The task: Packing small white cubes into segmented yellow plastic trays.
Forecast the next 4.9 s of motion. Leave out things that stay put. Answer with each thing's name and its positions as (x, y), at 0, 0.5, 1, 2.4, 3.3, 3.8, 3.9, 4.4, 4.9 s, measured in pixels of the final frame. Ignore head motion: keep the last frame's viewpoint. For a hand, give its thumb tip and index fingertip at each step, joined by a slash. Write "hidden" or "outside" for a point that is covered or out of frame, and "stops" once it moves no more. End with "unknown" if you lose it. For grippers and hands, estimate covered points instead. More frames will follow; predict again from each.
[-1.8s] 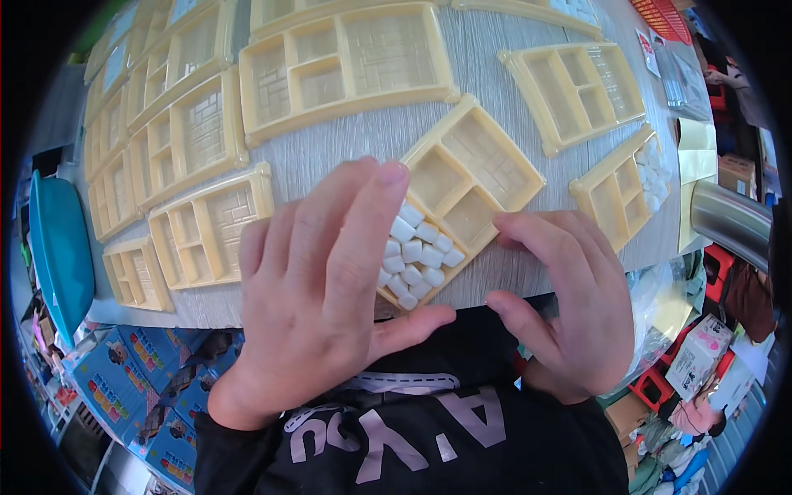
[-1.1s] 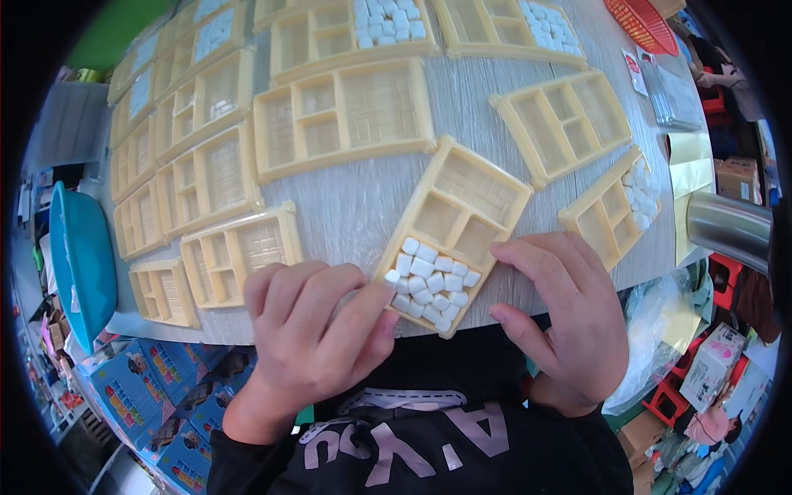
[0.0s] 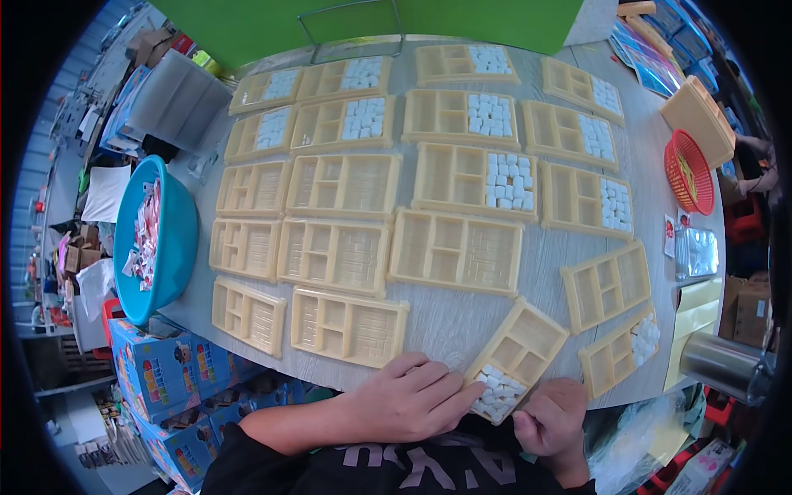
yellow tray with white cubes: (516, 360) (518, 361) (513, 357) (542, 373) (330, 193) (337, 184) (347, 181) stops
empty yellow segmented tray: (343, 186) (343, 186) (343, 186) (326, 187) (312, 345) (338, 352) (348, 356) (467, 393) (486, 366)
left hand: (451, 403)/(474, 383) (455, 408)/(480, 389) (454, 428)/(491, 414) (302, 223)/(317, 150) (316, 374)/(295, 298) (343, 383)/(330, 307) (351, 389)/(343, 315) (456, 429)/(480, 384) (467, 399)/(498, 349)
right hand: (508, 412)/(529, 416) (535, 383)/(544, 388) (504, 397)/(549, 342) (561, 437)/(589, 363) (372, 208)/(344, 165) (400, 194)/(371, 150) (425, 207)/(396, 160) (660, 383)/(677, 342) (652, 373)/(668, 352)

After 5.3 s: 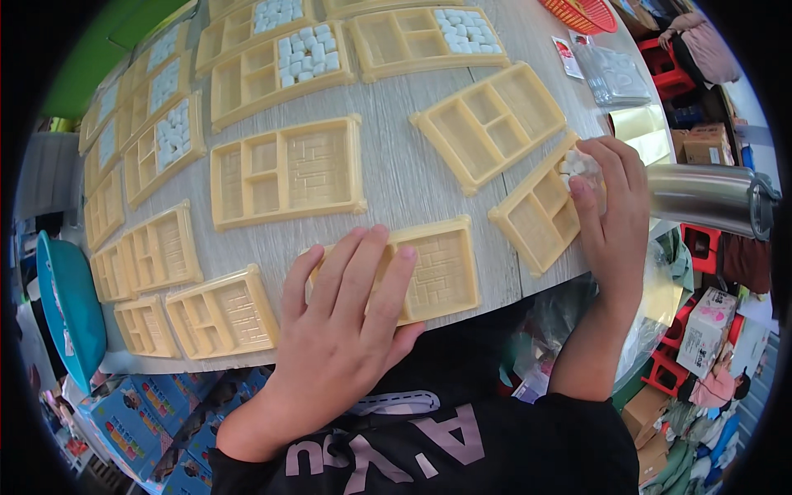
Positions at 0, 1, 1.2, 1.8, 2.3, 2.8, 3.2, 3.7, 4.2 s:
empty yellow segmented tray: (398, 275) (327, 273) (329, 262) (345, 264) (352, 278) (394, 302) (428, 321) (591, 200) (560, 190)
yellow tray with white cubes: (548, 204) (527, 215) (527, 220) (502, 261) (479, 275) (401, 269) (338, 264) (338, 264) (341, 272)
left hand: (405, 325)/(402, 248) (359, 323)/(289, 242) (354, 312)/(306, 233) (362, 315)/(330, 243) (383, 346)/(291, 242) unknown
right hand: (573, 177)/(586, 143) (577, 186)/(576, 145) (574, 192)/(574, 153) (549, 242)/(563, 183) (514, 306)/(547, 206) (431, 310)/(449, 217) (511, 342)/(548, 227) (631, 196)/(644, 172) (450, 287)/(449, 251)

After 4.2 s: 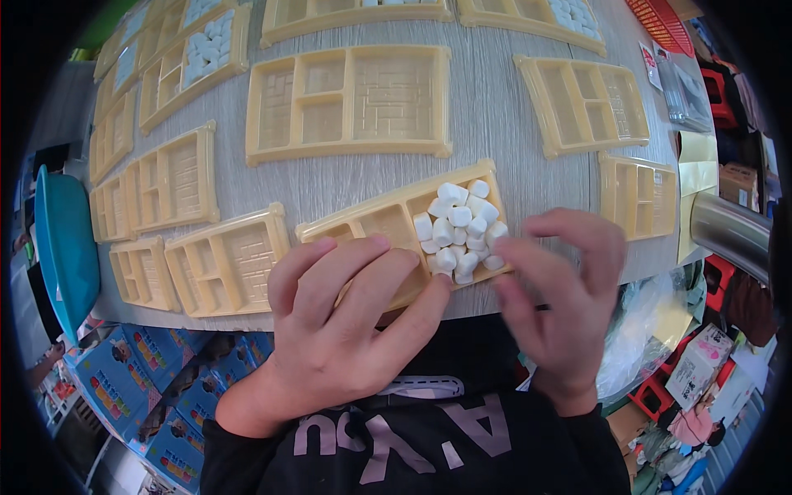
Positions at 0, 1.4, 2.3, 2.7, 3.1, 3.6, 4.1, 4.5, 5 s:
yellow tray with white cubes: (402, 235) (402, 241) (397, 243) (398, 246) (398, 246) (399, 248) (416, 256) stops
small white cube: hidden hidden hidden hidden hidden hidden (512, 238) (523, 250) (515, 255)
left hand: (405, 307)/(425, 290) (420, 300)/(418, 296) (419, 294)/(425, 272) (407, 294)/(409, 280) (391, 277)/(391, 264) (404, 282)/(417, 259) (411, 286)/(434, 267) (406, 302)/(443, 268) (423, 311)/(445, 269)
right hand: (514, 271)/(525, 232) (484, 299)/(474, 283) (498, 285)/(481, 259) (511, 286)/(492, 253) (466, 298)/(457, 258) (475, 288)/(461, 267) (498, 269)/(486, 247) (504, 259)/(518, 232) (498, 261)/(500, 239)

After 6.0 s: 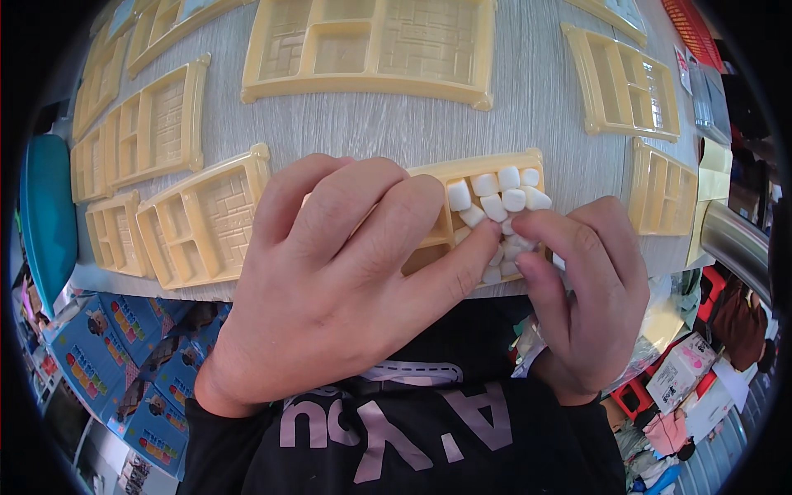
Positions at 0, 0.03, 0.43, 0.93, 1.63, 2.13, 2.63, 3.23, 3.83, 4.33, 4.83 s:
small white cube: (558, 260) (557, 260) (548, 255) (549, 254) (623, 250) (616, 215) hidden hidden hidden hidden hidden
small white cube: hidden hidden (505, 227) (502, 227) (569, 230) (582, 200) (583, 193) stops
left hand: (423, 265)/(466, 235) (423, 264)/(467, 236) (422, 261)/(469, 238) (424, 268)/(466, 247) (457, 285)/(465, 223) (453, 274)/(465, 223) (484, 296)/(475, 233) (469, 276)/(489, 259) (441, 281)/(486, 283) (480, 265)/(488, 239) (492, 291)/(487, 224)
right hand: (517, 255)/(524, 220) (516, 253)/(524, 218) (511, 241)/(519, 212) (509, 241)/(519, 211) (570, 242)/(586, 216) (590, 211)/(597, 191) (532, 261)/(545, 232) (548, 260)/(575, 242) (570, 245)/(561, 214) (569, 260)/(544, 220) (574, 259)/(571, 237)

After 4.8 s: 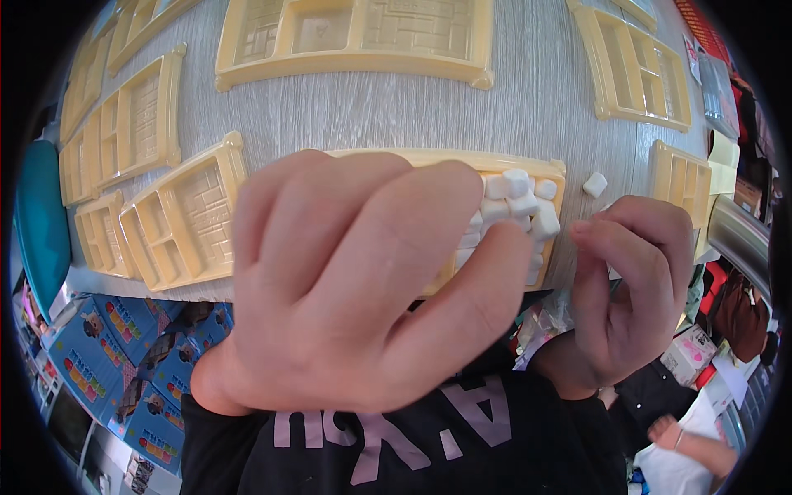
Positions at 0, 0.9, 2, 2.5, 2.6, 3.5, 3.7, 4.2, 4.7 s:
handful of small white cubes: hidden hidden (427, 390) (417, 378) (426, 379) (423, 370) (405, 373) (397, 391) hidden
left hand: (493, 288)/(487, 216) (469, 225)/(492, 184) (427, 359)/(443, 395) (445, 340)/(471, 383) (437, 349)/(454, 392) (445, 318)/(461, 372) (424, 297)/(449, 358) (487, 407)/(409, 431) (718, 335)/(685, 339)
right hand: (580, 253)/(578, 230) (536, 240)/(546, 220) (445, 457)/(414, 468) (440, 434)/(424, 428) (467, 416)/(470, 411) (463, 408)/(444, 411) (466, 401)/(444, 398) (611, 256)/(635, 223) (605, 301)/(630, 284)

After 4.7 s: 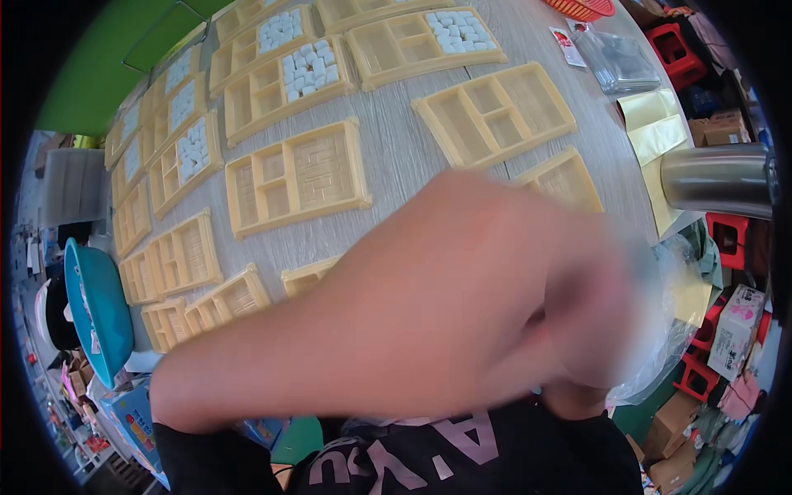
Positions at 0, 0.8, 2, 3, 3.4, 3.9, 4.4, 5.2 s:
empty yellow segmented tray: (557, 192) (504, 224) stops
yellow tray with white cubes: (316, 276) (316, 276) (316, 276) (329, 317) (187, 336) (134, 356) (118, 330) (126, 227)
empty yellow segmented tray: (131, 218) (131, 218) (131, 218) (131, 218) (131, 218) (130, 229) (112, 209) (69, 156)
left hand: (599, 296)/(550, 315) (613, 175)/(583, 179) (281, 299)/(283, 278) (356, 352)/(339, 279) (243, 380)/(169, 329) (186, 395)/(120, 361) (163, 373)/(105, 334) (133, 254)/(112, 214)
right hand: (535, 313)/(541, 290) (573, 292)/(577, 284) (402, 362)/(380, 262) (403, 370)/(375, 280) (212, 284)/(185, 260) (151, 221)/(153, 218) (136, 205)/(143, 196) (113, 143)/(121, 118)

